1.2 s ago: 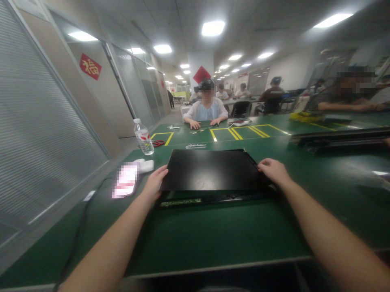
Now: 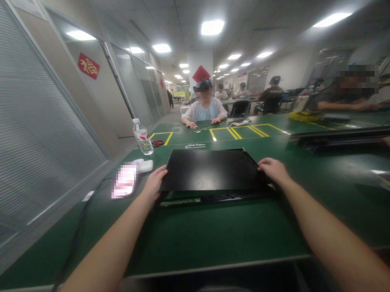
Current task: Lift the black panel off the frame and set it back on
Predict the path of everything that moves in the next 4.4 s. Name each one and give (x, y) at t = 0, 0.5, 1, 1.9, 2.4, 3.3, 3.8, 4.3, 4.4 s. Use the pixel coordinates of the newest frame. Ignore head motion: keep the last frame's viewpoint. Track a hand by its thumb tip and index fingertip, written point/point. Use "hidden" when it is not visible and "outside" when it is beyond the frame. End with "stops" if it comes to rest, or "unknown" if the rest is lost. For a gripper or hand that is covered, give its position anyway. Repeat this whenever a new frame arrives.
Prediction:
left hand: (168, 171)/(169, 166) (169, 170)/(169, 165) (171, 175)/(169, 171) (171, 178)/(171, 177) (171, 179)/(171, 177) (171, 180)/(172, 175) (167, 179)/(165, 174) (167, 180)/(163, 184) (166, 179)/(163, 184)

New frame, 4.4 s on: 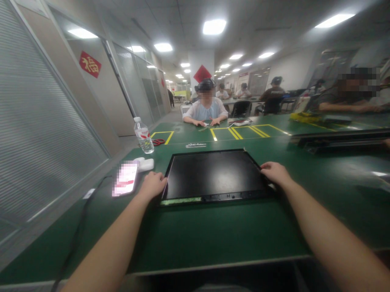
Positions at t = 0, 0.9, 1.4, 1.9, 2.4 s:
left hand: (166, 178)/(163, 183) (166, 172)/(163, 172) (169, 174)/(165, 169) (173, 170)/(171, 167) (169, 169)/(171, 165)

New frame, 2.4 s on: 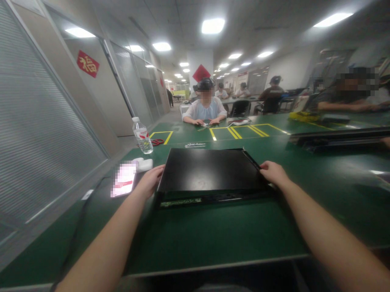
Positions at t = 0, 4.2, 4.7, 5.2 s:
black flat panel: (210, 169) hidden (241, 146) (215, 159)
left hand: (168, 169)/(170, 165) (162, 180)/(165, 171) (164, 170)/(164, 167) (160, 165)/(164, 161)

